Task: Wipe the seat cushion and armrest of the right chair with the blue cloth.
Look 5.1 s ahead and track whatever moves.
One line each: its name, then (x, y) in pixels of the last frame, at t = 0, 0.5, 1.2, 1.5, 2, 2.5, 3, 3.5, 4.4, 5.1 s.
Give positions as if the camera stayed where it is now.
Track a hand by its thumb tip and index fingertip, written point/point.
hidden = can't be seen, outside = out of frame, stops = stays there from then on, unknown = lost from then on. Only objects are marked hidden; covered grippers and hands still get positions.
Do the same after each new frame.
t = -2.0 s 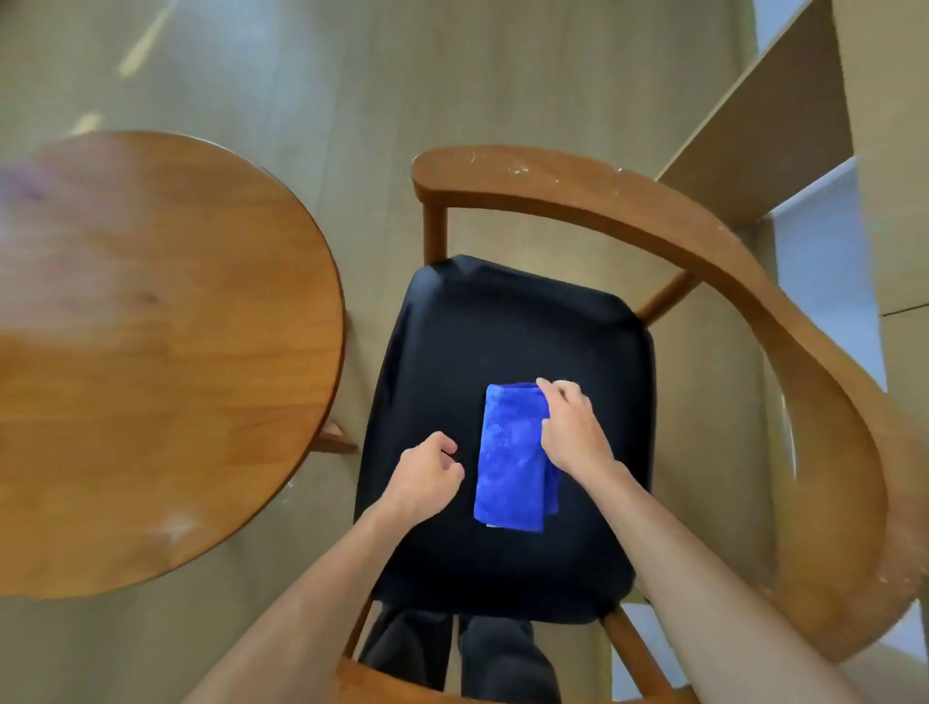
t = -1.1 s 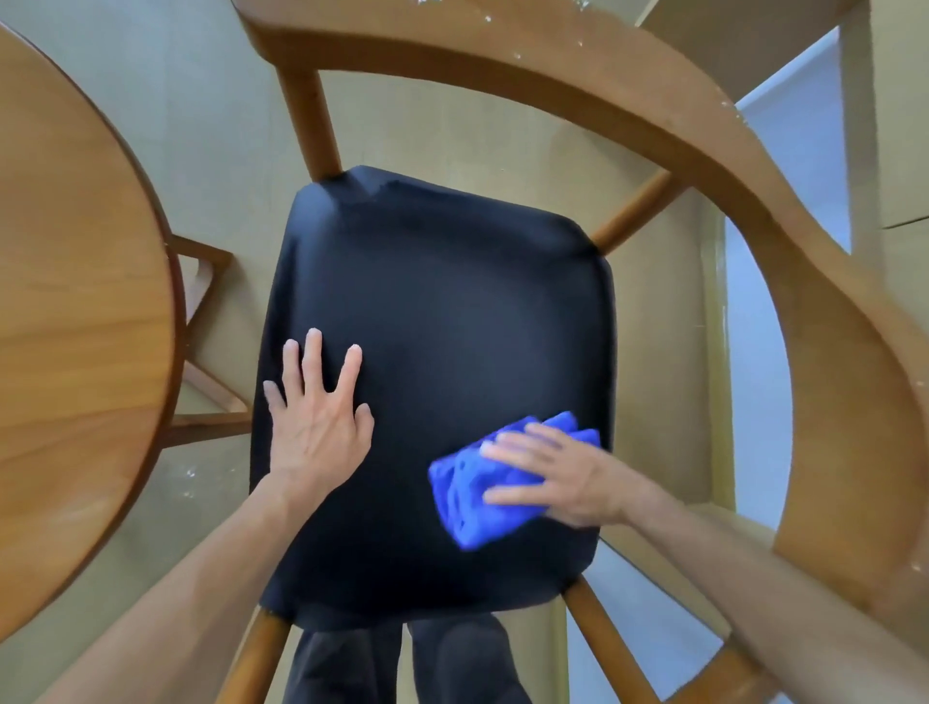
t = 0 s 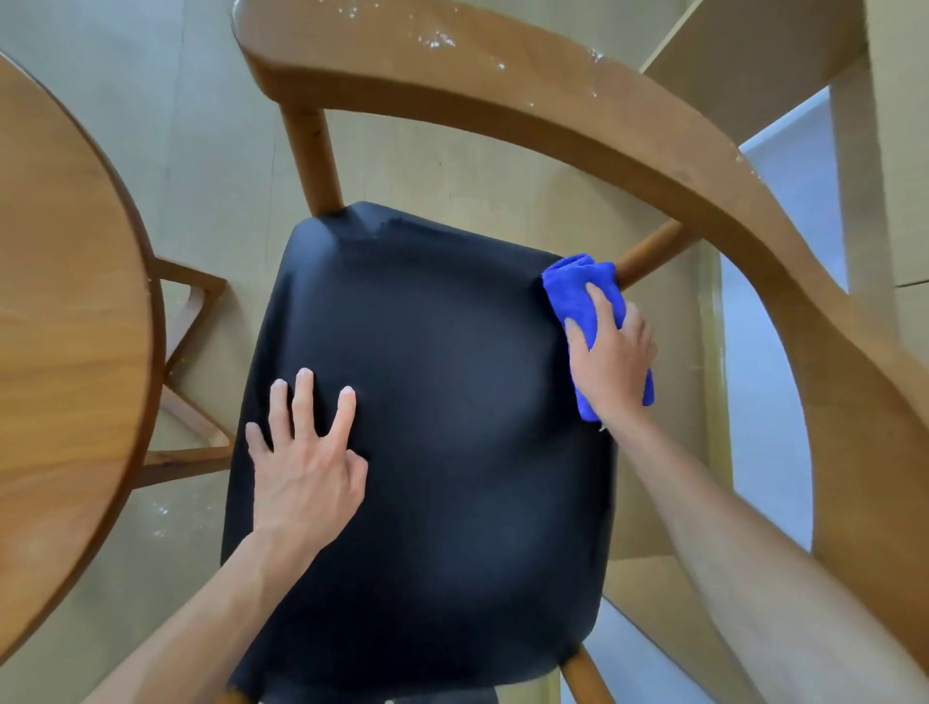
blue cleaning cloth: (597, 337) (496, 418) (589, 312) (537, 443) (617, 424) (603, 423) (559, 611) (479, 645) (313, 669) (421, 534)
left hand: (339, 461)/(335, 403) (381, 411)/(343, 317) (382, 413)/(345, 315) (383, 411)/(346, 314) (374, 415)/(342, 319) (424, 477)/(394, 368) (424, 477)/(394, 367) (353, 472)/(357, 386) (287, 476)/(348, 435) (310, 495)/(334, 431)
right hand: (569, 321)/(589, 287) (491, 431)/(477, 394) (572, 301)/(587, 269) (494, 451)/(525, 419) (598, 423)/(620, 389) (601, 394)/(631, 382) (577, 576)/(611, 594) (506, 644)/(462, 647) (319, 685)/(262, 678) (446, 526)/(405, 519)

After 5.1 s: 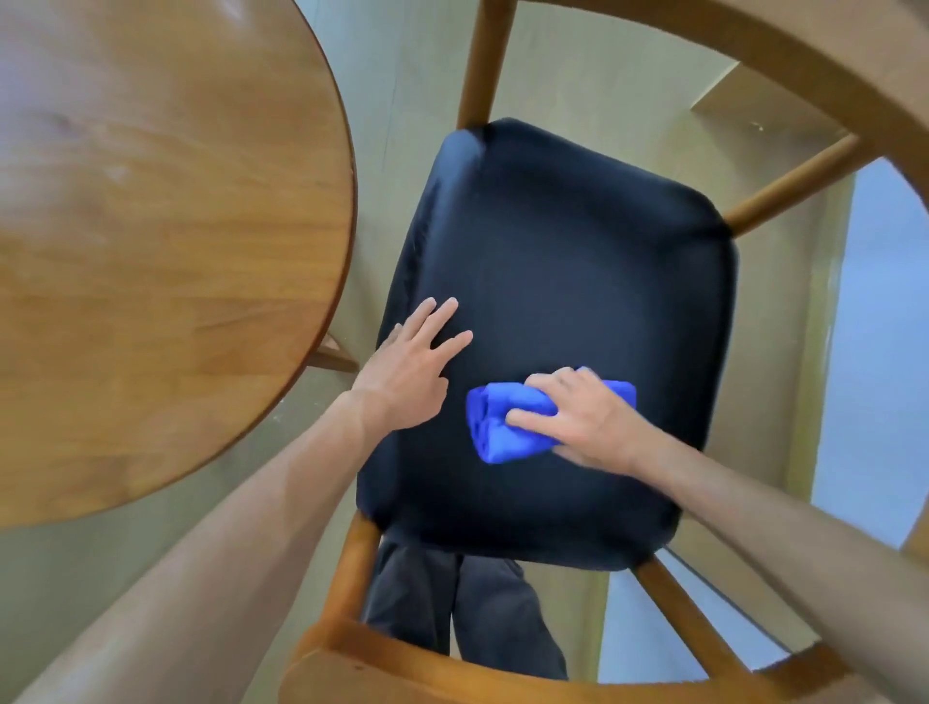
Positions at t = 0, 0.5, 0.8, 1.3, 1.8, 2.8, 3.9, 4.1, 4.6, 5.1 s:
blue cleaning cloth: (540, 417) (537, 457) (554, 277) (510, 428) (506, 182) (455, 259) (584, 439) (648, 465) outside outside
left hand: (444, 373)/(467, 324) (454, 461)/(444, 358) (457, 460)/(443, 356) (459, 452)/(416, 356) (456, 452)/(414, 355) (441, 485)/(497, 425) (406, 456)/(412, 415) (409, 489)/(410, 439) (546, 679)/(511, 542) outside/(491, 674)
right hand: (556, 419)/(522, 406) (556, 467)/(514, 440) (549, 278)/(554, 230) (513, 452)/(485, 417) (493, 188)/(500, 133) (466, 267)/(430, 241) (572, 443)/(571, 389) (628, 470)/(626, 400) outside/(855, 634) outside

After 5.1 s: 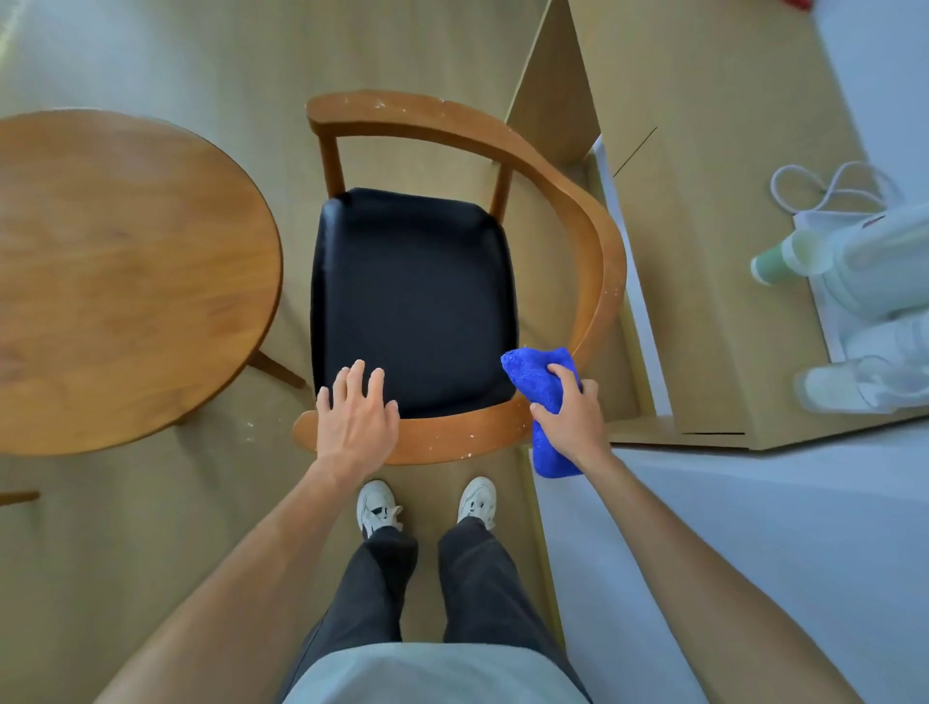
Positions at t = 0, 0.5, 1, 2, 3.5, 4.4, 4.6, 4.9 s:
blue cleaning cloth: (549, 406) (471, 426) (473, 427) (444, 425) (439, 425) (545, 380) (565, 363) (576, 345)
left hand: (389, 400)/(374, 368) (429, 429)/(419, 398) (513, 447)/(497, 408) (471, 453)/(481, 419) (477, 435)/(467, 405) (463, 399)/(447, 389) (484, 389)/(465, 381) (502, 380)/(482, 383)
right hand: (534, 403)/(551, 366) (449, 438)/(472, 406) (521, 374)/(511, 372) (515, 384)/(515, 404) (511, 380)/(515, 405) (543, 388)/(536, 361) (551, 372)/(549, 351) (558, 353)/(554, 337)

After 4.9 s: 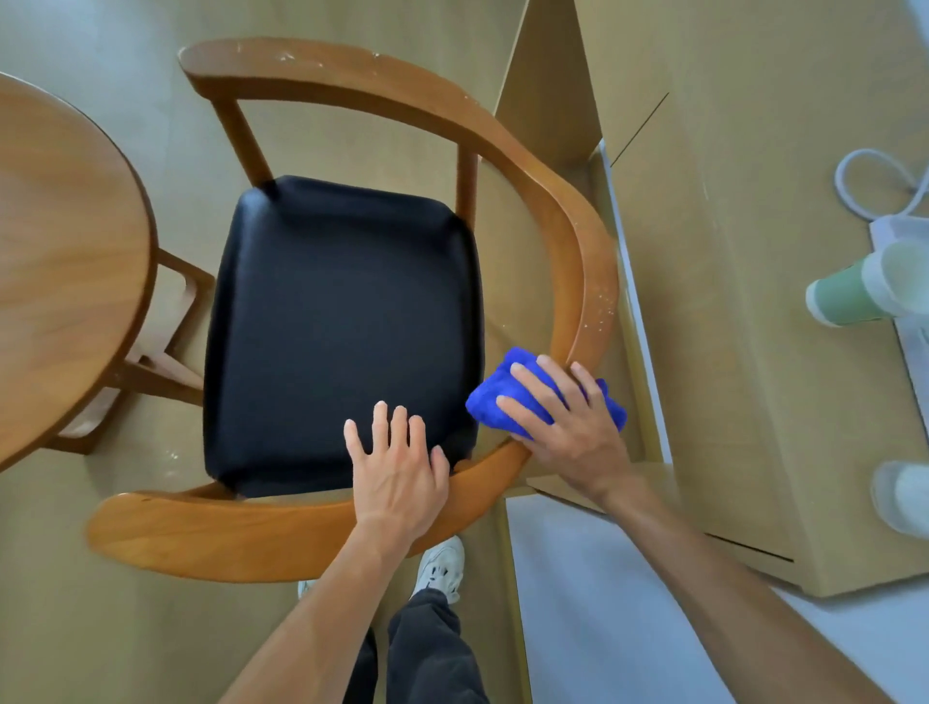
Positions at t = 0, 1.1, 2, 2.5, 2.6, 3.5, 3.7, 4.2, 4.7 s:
blue cleaning cloth: (540, 399) (568, 236) (561, 215) (555, 169) (568, 176) (220, 56) (240, 53) (189, 56) (399, 71)
left hand: (428, 447)/(408, 444) (436, 450)/(414, 429) (448, 362)/(432, 324) (561, 191)/(575, 147) (565, 195)/(582, 151) (237, 29)/(221, 5) (262, 30)/(246, 12) (207, 30)/(189, 7) (425, 83)/(423, 62)
right hand: (513, 410)/(509, 386) (559, 219)/(569, 186) (529, 211)/(548, 158) (563, 202)/(587, 142) (578, 207)/(608, 154) (451, 90)/(465, 116) (446, 86)/(466, 99) (444, 85)/(469, 110) (456, 85)/(469, 112)

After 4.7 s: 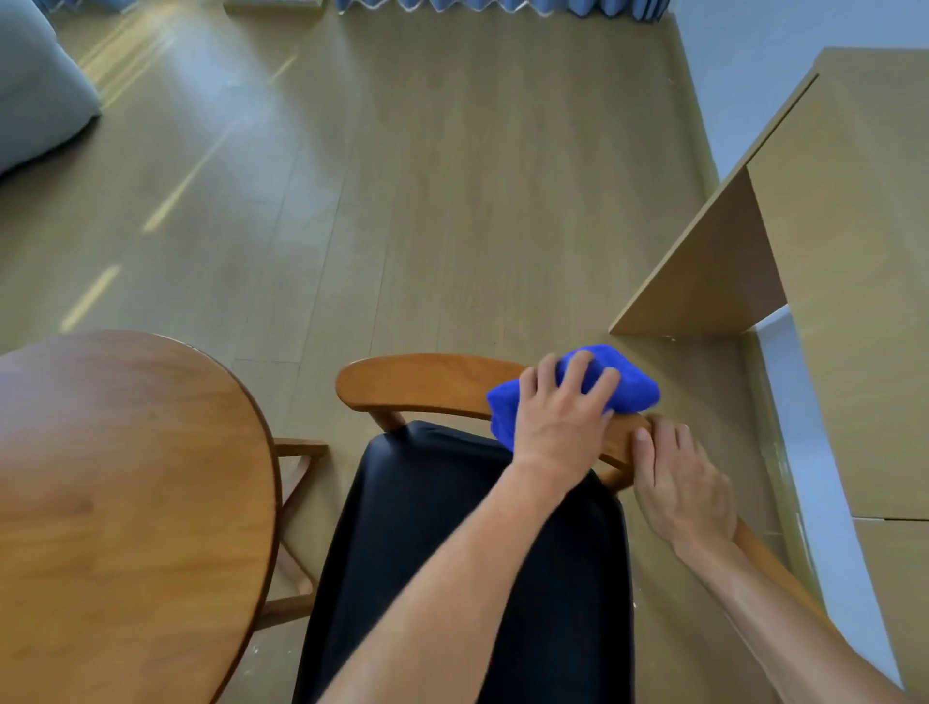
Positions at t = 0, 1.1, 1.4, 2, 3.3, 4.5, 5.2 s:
blue cleaning cloth: (569, 396) (444, 370) (689, 475) (619, 432) (791, 692) outside outside
left hand: (601, 417)/(600, 389) (479, 367)/(468, 339) (761, 490)/(755, 456) (546, 391)/(514, 347) (580, 470)/(564, 405) outside outside
right hand: (642, 428)/(649, 433) (746, 464)/(728, 441) (790, 494)/(771, 456) (583, 428)/(636, 384) outside/(789, 688) outside outside

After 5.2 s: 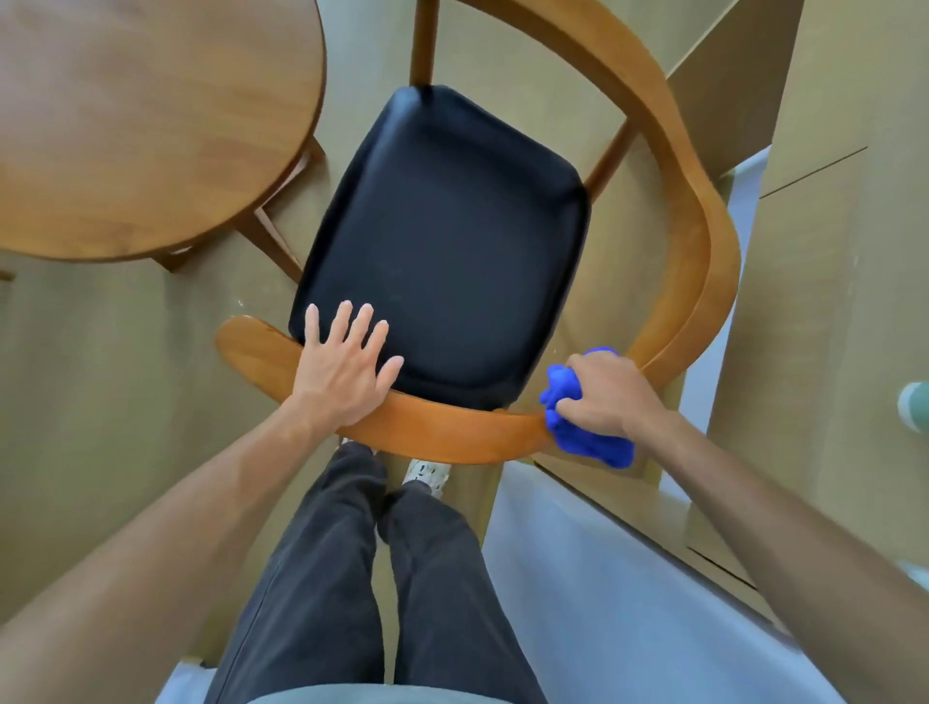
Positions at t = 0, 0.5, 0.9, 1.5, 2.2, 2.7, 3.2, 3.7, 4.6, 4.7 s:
blue cleaning cloth: (588, 411) (484, 429) (351, 396) (373, 391) (437, 334) (394, 250) (369, 334) (386, 294) (446, 284) (487, 224)
left hand: (393, 354)/(376, 317) (357, 339)/(340, 303) (310, 307)/(313, 276) (322, 314)/(315, 291) (327, 327)/(321, 306) (347, 286)/(340, 267) (343, 215)/(351, 193) (333, 217)/(356, 196) (388, 296)/(372, 221) (388, 300)/(375, 229)
right hand: (560, 402)/(574, 391) (461, 405)/(477, 390) (324, 379)/(349, 358) (346, 403)/(371, 370) (429, 321)/(429, 291) (370, 279)/(389, 245) (364, 347)/(350, 343) (387, 302)/(372, 306) (468, 291)/(446, 278) (501, 240)/(490, 216)

